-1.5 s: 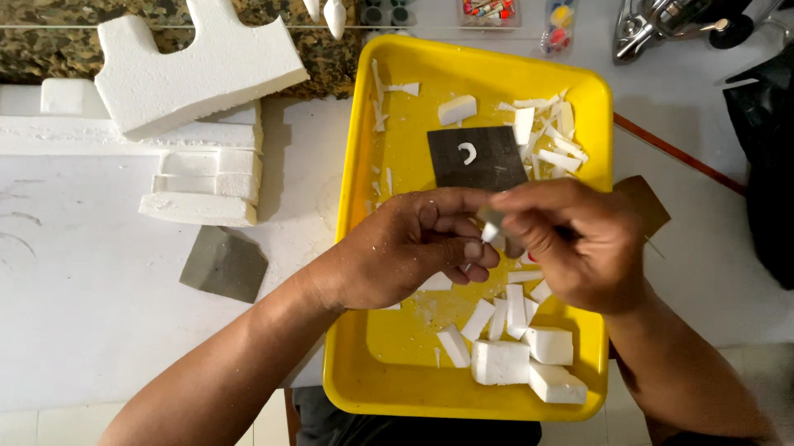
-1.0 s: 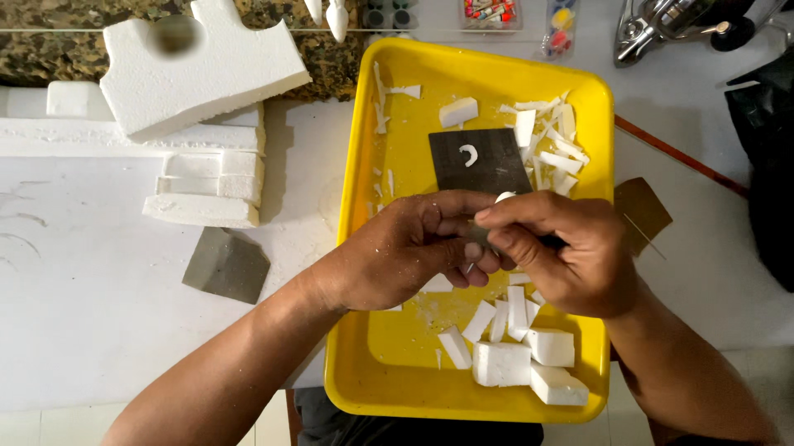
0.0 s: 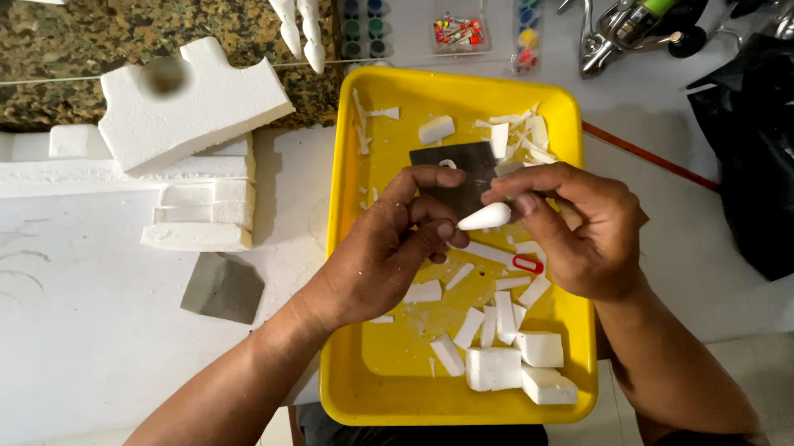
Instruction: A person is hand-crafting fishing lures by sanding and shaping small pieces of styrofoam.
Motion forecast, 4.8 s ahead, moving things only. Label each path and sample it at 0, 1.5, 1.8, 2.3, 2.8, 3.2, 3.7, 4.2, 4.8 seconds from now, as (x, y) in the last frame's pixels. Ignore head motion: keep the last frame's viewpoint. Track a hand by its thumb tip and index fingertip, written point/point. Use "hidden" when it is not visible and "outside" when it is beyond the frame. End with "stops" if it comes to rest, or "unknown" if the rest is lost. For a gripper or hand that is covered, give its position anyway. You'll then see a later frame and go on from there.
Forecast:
white teardrop foam lure on a stick: (486, 217) (473, 210) (470, 210) (473, 220) (475, 224) (471, 219) (472, 217) (472, 216) (467, 225)
small gray sandpaper piece: (511, 173) (548, 174) (519, 204) (483, 204) (488, 202) (466, 229) (464, 230) (461, 234) (480, 211)
left hand: (444, 225)/(456, 184) (464, 253)/(474, 185) (460, 255)/(472, 186) (464, 260)/(479, 194) (462, 263)/(478, 202) stops
right hand: (521, 201)/(502, 187) (551, 174)/(535, 165) (522, 206)/(522, 181) (492, 214)/(498, 184) (501, 204)/(508, 194) (477, 234)/(477, 225) (477, 237)/(474, 229) (475, 238)/(472, 234) (493, 216)/(497, 208)

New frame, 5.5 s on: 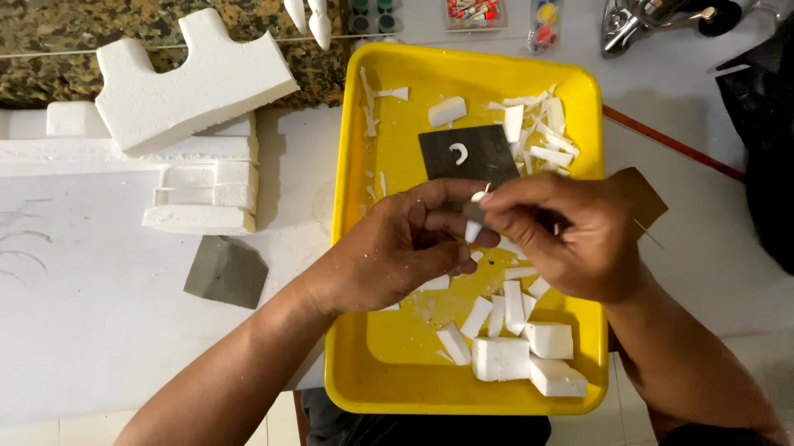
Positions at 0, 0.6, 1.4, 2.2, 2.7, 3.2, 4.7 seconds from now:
white teardrop foam lure on a stick: (475, 218) (483, 200) (510, 189) (479, 209) (475, 208) (480, 204) (486, 214)
small gray sandpaper piece: (476, 213) (548, 169) (560, 175) (544, 230) (535, 201) (499, 203) (498, 203)
left hand: (468, 249)/(491, 195) (449, 219)/(475, 163) (462, 204)/(464, 167) (466, 218)/(473, 198) (461, 207)/(482, 170) (475, 248)/(487, 174) (476, 243)/(496, 192)
right hand: (492, 220)/(490, 208) (561, 164)/(546, 152) (544, 180)/(549, 175) (498, 239)/(514, 221) (527, 218)/(550, 173) (512, 208)/(519, 192) (505, 209)/(523, 202)

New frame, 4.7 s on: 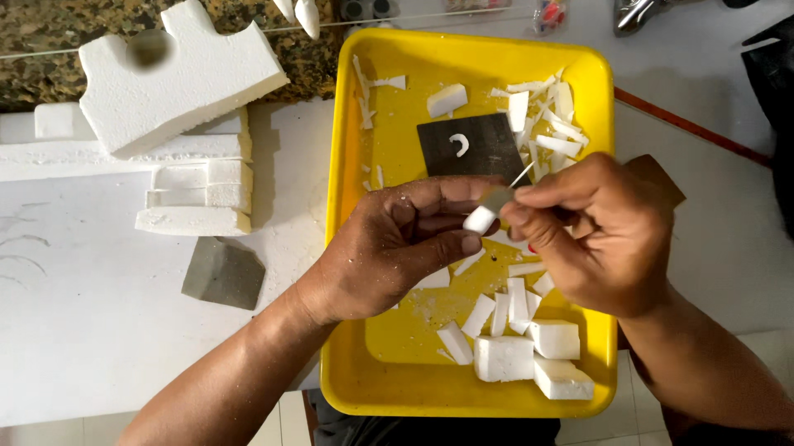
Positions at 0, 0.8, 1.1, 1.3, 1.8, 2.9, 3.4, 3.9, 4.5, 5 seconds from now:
small gray sandpaper piece: (499, 201) (494, 202) (478, 218) (485, 208) (480, 215) (503, 194) (507, 191) (501, 194) (483, 214) (481, 215)
right hand: (506, 207)/(525, 199) (504, 214)/(520, 209) (493, 229)/(511, 222) (496, 221)/(511, 213) (491, 227)/(508, 216) (514, 202)/(533, 196) (520, 200)/(540, 196) (513, 201)/(532, 200) (496, 227)/(512, 217) (495, 229)/(510, 219)

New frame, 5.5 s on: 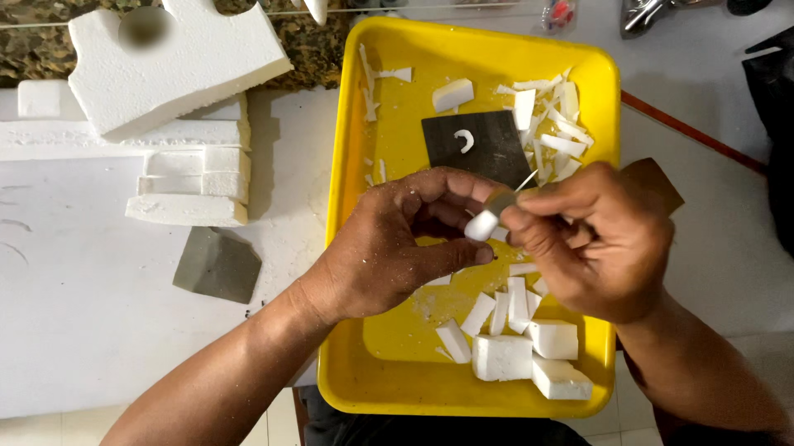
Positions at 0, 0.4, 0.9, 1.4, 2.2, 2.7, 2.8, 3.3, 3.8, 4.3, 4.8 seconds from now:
white teardrop foam lure on a stick: (488, 219) (484, 221) (479, 224) (480, 227) (480, 224) (479, 226) (475, 231) (479, 230) (489, 227) (493, 219) (493, 217)
small gray sandpaper piece: (501, 203) (486, 216) (481, 225) (477, 228) (468, 233) (465, 240) (490, 214) (496, 207) (508, 196) (516, 190) (500, 201)
left hand: (491, 257)/(500, 201) (487, 257)/(497, 197) (488, 261)/(492, 206) (485, 256)/(494, 210) (476, 250)/(492, 211) (473, 255)/(491, 216) (479, 258)/(485, 203) (487, 260)/(490, 212) (492, 263)/(499, 209) (489, 249)/(502, 194) (485, 243)/(505, 185)
right hand: (512, 213)/(531, 207) (496, 228)/(512, 220) (492, 237)/(509, 227) (486, 242)/(503, 235) (482, 248)/(494, 239) (480, 252)/(495, 245) (502, 225)/(519, 217) (507, 221)/(528, 211) (521, 205)/(543, 200) (528, 200)/(555, 196) (513, 212)/(529, 204)

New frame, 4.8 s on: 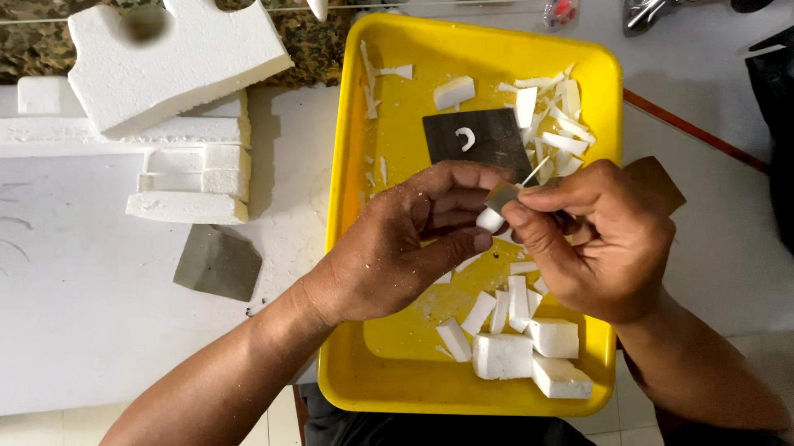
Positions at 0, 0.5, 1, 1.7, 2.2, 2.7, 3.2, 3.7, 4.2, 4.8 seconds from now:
small gray sandpaper piece: (502, 198) (512, 190) (514, 189) (500, 200) (507, 192) (511, 188) (504, 194) (498, 200) (515, 183) (489, 213)
left hand: (487, 240)/(508, 183) (493, 245)/(509, 190) (490, 244)/(508, 191) (484, 223)/(506, 172) (486, 234)/(507, 188) (487, 223)/(509, 186) (487, 231)/(507, 188) (490, 238)/(507, 188) (489, 243)/(502, 192) (489, 257)/(497, 198)
right hand: (515, 209)/(532, 201) (524, 198)/(546, 193) (524, 196)/(544, 198) (509, 213)/(527, 206) (517, 207)/(536, 200) (521, 198)/(541, 195) (519, 207)/(535, 201) (508, 217)/(527, 210) (531, 194)/(552, 191) (504, 223)/(521, 217)

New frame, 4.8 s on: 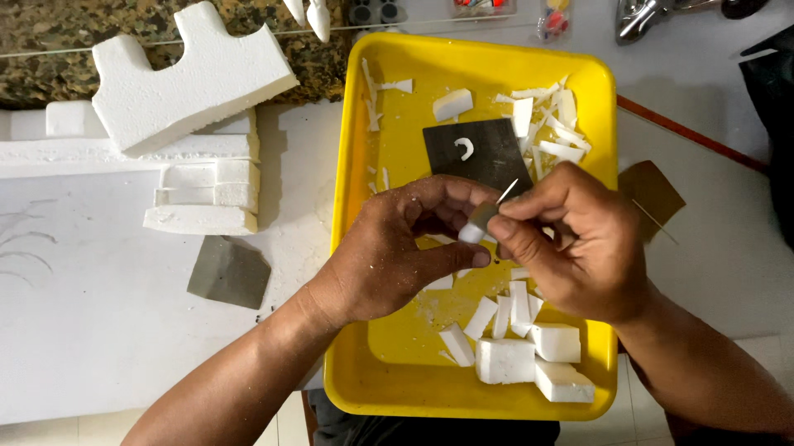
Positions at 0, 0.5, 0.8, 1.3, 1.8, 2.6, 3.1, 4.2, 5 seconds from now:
white teardrop foam lure on a stick: (479, 225) (480, 227) (477, 229) (477, 229) (480, 225) (474, 201) (487, 204) (504, 182) (509, 188)
small gray sandpaper piece: (485, 218) (490, 212) (480, 223) (481, 221) (470, 233) (564, 132) (575, 180) (563, 157) (551, 162)
left hand: (486, 260)/(492, 203) (491, 264)/(493, 210) (488, 262)/(493, 207) (490, 267)/(489, 205) (484, 258)/(489, 212) (477, 227)/(487, 181) (485, 231)/(481, 162) (465, 198)/(465, 181) (482, 244)/(480, 157)
right hand: (499, 227)/(515, 221) (503, 224)/(517, 218) (494, 235)/(509, 226) (494, 232)/(508, 226) (484, 248)/(496, 237) (575, 163)/(560, 150) (551, 189)/(545, 176) (571, 170)/(571, 158) (558, 183)/(554, 172)

